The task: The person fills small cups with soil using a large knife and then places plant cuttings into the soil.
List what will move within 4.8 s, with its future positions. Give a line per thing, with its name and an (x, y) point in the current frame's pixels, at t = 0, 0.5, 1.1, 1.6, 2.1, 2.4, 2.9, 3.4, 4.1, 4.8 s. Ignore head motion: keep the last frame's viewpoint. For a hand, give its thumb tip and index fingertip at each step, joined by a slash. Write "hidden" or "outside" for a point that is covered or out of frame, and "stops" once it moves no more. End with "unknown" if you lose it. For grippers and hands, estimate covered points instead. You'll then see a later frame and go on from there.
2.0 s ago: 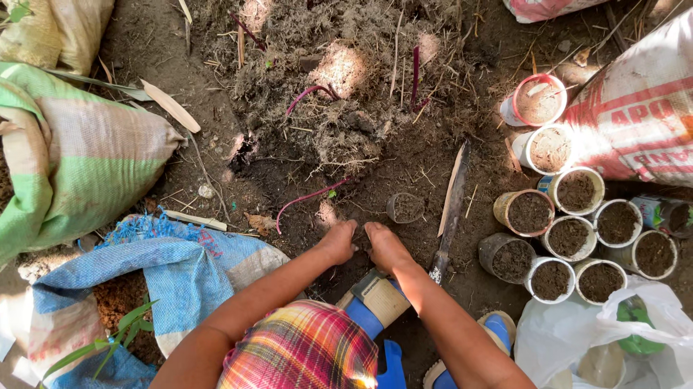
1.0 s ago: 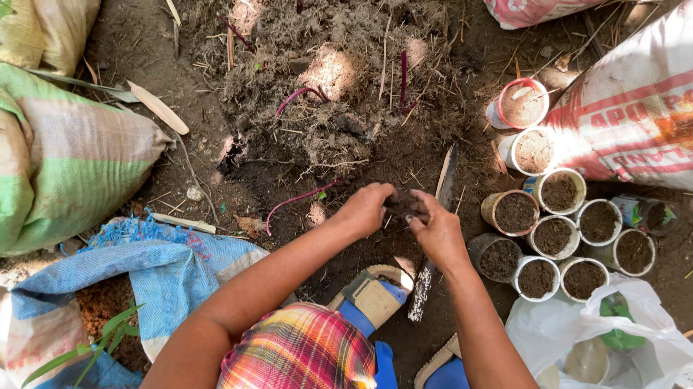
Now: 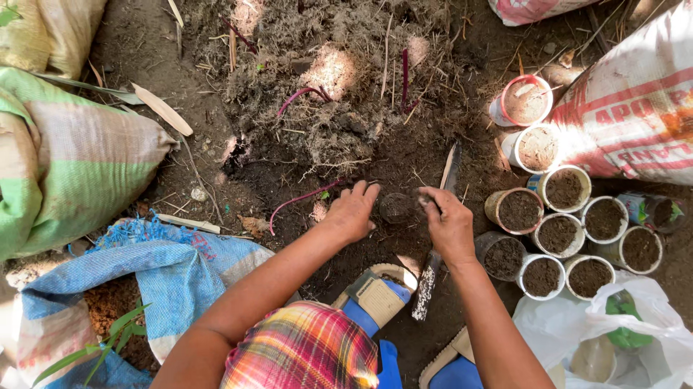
small clear plastic cup: (396, 207) (396, 207) (404, 207) (397, 206) (399, 209) (401, 216) (397, 209) (397, 215) (384, 203) (415, 210)
left hand: (372, 230)/(377, 187) (377, 236)/(385, 191) (359, 223)/(366, 192) (373, 234)/(385, 203) (373, 232)/(381, 201) (374, 232)/(390, 203) (372, 229)/(386, 200) (374, 226)/(384, 198) (370, 198)/(372, 187) (406, 208)/(403, 204)
right hand: (423, 206)/(419, 191) (419, 208)/(425, 179) (401, 228)/(406, 190) (396, 228)/(400, 190) (397, 240)/(409, 181) (391, 231)/(404, 196) (391, 230)/(406, 194) (387, 231)/(413, 190) (412, 212)/(415, 214) (400, 237)/(425, 200)

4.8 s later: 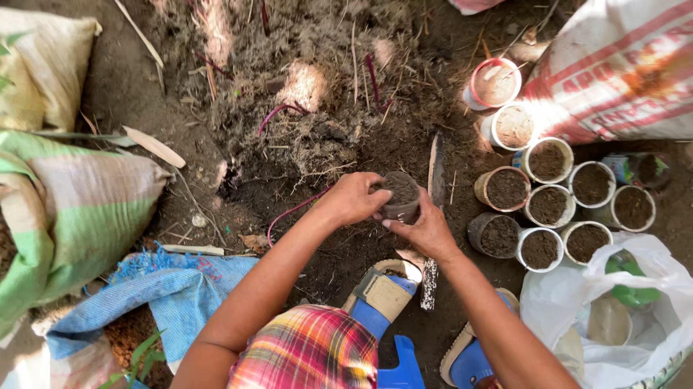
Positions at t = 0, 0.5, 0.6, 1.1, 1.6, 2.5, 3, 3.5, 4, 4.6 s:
small clear plastic cup: (398, 197) (495, 209) (520, 216) (683, 251) (516, 304) (502, 282) (507, 257) (510, 265) stops
wide dark translucent cup of soil: (495, 236) (495, 236) (495, 236) (495, 236) (495, 236) (492, 240) (464, 215) (461, 214) (479, 233) (479, 233)
white plastic bag of empty cups: (606, 308) (606, 308) (606, 308) (606, 308) (606, 308) (606, 308) (606, 308) (606, 308) (676, 361) (632, 341)
left hand: (388, 195)/(386, 193) (482, 255)/(494, 175) (504, 258)/(515, 186) (661, 294)/outside (500, 318)/(514, 282) (477, 239)/(468, 214) (448, 209)/(449, 192) (446, 209)/(447, 192) (575, 300)/(612, 296) (548, 309)/(565, 294)
right hand: (389, 225)/(409, 186) (478, 255)/(467, 233) (496, 260)/(486, 225) (618, 285)/(646, 216) (539, 302)/(536, 277) (488, 299)/(508, 265) (491, 278)/(516, 240) (537, 286)/(540, 264) (609, 334)/(605, 316) (586, 330)/(587, 315)

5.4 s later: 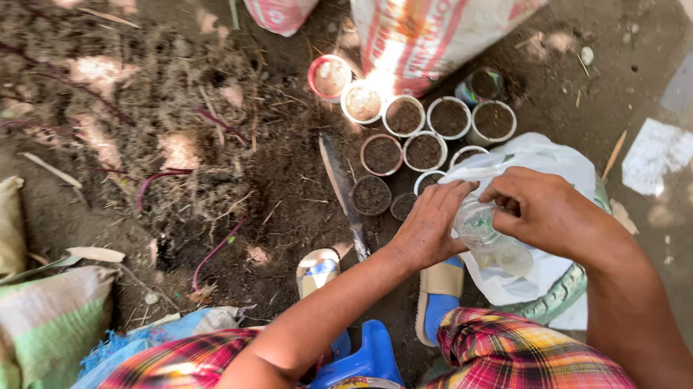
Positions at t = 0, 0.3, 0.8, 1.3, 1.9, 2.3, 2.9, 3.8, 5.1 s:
ribbed clear plastic cup: (476, 224) (352, 256) (184, 232) (212, 212) (262, 268) (264, 266) (269, 266) (268, 257) (260, 238)
left hand: (471, 244)/(473, 183) (385, 232)/(381, 177) (236, 213)/(184, 173) (260, 220)/(233, 188) (293, 279)/(274, 252) (294, 278)/(275, 252) (298, 279)/(280, 253) (297, 269)/(287, 252) (295, 250)/(278, 221)
right hand: (496, 217)/(488, 198) (406, 234)/(397, 201) (255, 194)/(248, 186) (285, 198)/(281, 201) (309, 232)/(309, 192) (314, 225)/(314, 200) (321, 245)/(311, 233) (293, 267)/(289, 248) (275, 236)/(257, 218)

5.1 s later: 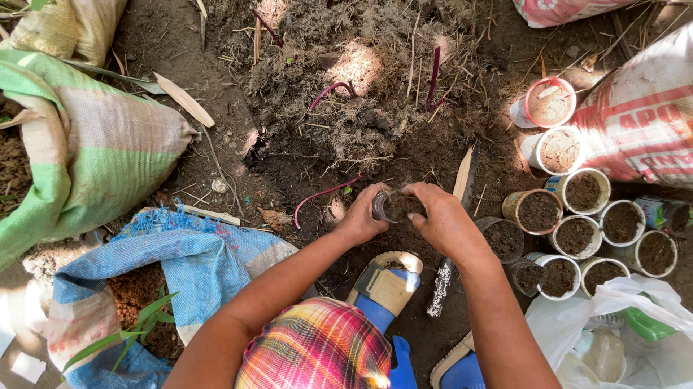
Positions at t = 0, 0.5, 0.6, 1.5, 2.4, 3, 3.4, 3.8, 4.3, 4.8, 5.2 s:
ribbed clear plastic cup: (388, 206) (397, 207) (406, 213) (407, 214) (358, 218) (361, 225) (348, 216) stops
large knife: (460, 216) (460, 216) (460, 216) (460, 216) (460, 233) (490, 271) (404, 280) (361, 274) (329, 266) (337, 280) (337, 238)
left hand: (386, 227)/(387, 186) (404, 232)/(406, 193) (406, 235)/(412, 195) (402, 232)/(407, 196) (361, 237)/(358, 201) (358, 243)/(359, 208) (313, 242)/(319, 218) (267, 208)/(255, 175) (270, 209)/(260, 183) (280, 203)/(266, 173) (285, 208)/(267, 173)
right hand: (409, 219)/(405, 188) (408, 208)/(416, 198) (411, 209)/(419, 195) (451, 184)/(451, 179) (440, 271)/(467, 241) (486, 311)/(499, 289) (446, 344)/(433, 296) (372, 318)/(368, 277) (332, 290)/(332, 263) (335, 311)/(333, 278) (344, 273)/(344, 252)

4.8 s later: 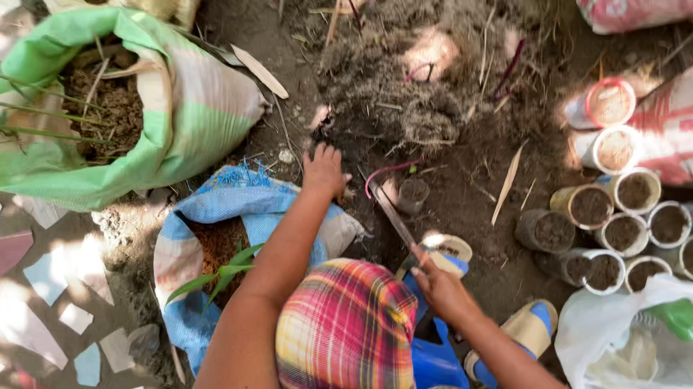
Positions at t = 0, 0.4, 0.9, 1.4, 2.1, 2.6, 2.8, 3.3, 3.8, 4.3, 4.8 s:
large knife: (412, 243) (405, 209) (424, 225) (384, 222) (372, 205) (369, 180) (363, 201) (378, 197) (385, 199) (372, 196) (366, 185)
left hand: (350, 173)/(339, 145) (353, 179)/(340, 146) (347, 169)/(328, 127) (339, 160)/(330, 123) (319, 149)/(311, 116) (319, 148)/(313, 117) (316, 150)/(313, 114) (314, 143)/(307, 109) (311, 147)/(302, 115) (312, 143)/(304, 109) (313, 137)/(308, 104)
right hand: (412, 268)/(411, 239) (415, 239)/(412, 221) (441, 254)/(433, 230) (386, 230)/(384, 211) (377, 220)/(372, 203) (371, 193)/(375, 195) (361, 204)/(355, 186) (387, 209)/(377, 194) (397, 213)/(389, 205) (382, 209)/(376, 196) (366, 185)/(362, 176)

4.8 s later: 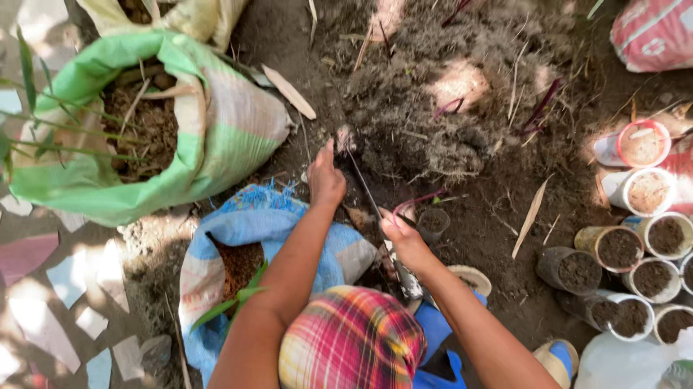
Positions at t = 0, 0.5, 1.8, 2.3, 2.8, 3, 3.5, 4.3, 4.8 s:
large knife: (383, 221) (416, 257) (430, 265) (423, 259) (422, 243) (416, 237) (443, 259) (519, 244) (532, 236)
left hand: (331, 169)/(329, 138) (342, 141)/(348, 105) (373, 148)/(358, 129) (350, 160)/(344, 147) (346, 120)/(331, 95) (365, 152)/(360, 114) (396, 188)/(377, 144) (406, 207)/(408, 182) (392, 217)/(402, 200)
right hand: (385, 223)/(380, 211) (426, 294)/(424, 265) (437, 300)/(434, 270) (430, 297)/(430, 267) (433, 276)/(429, 252) (415, 253)/(414, 230) (458, 302)/(450, 267) (500, 283)/(525, 264) (478, 282)/(497, 249)

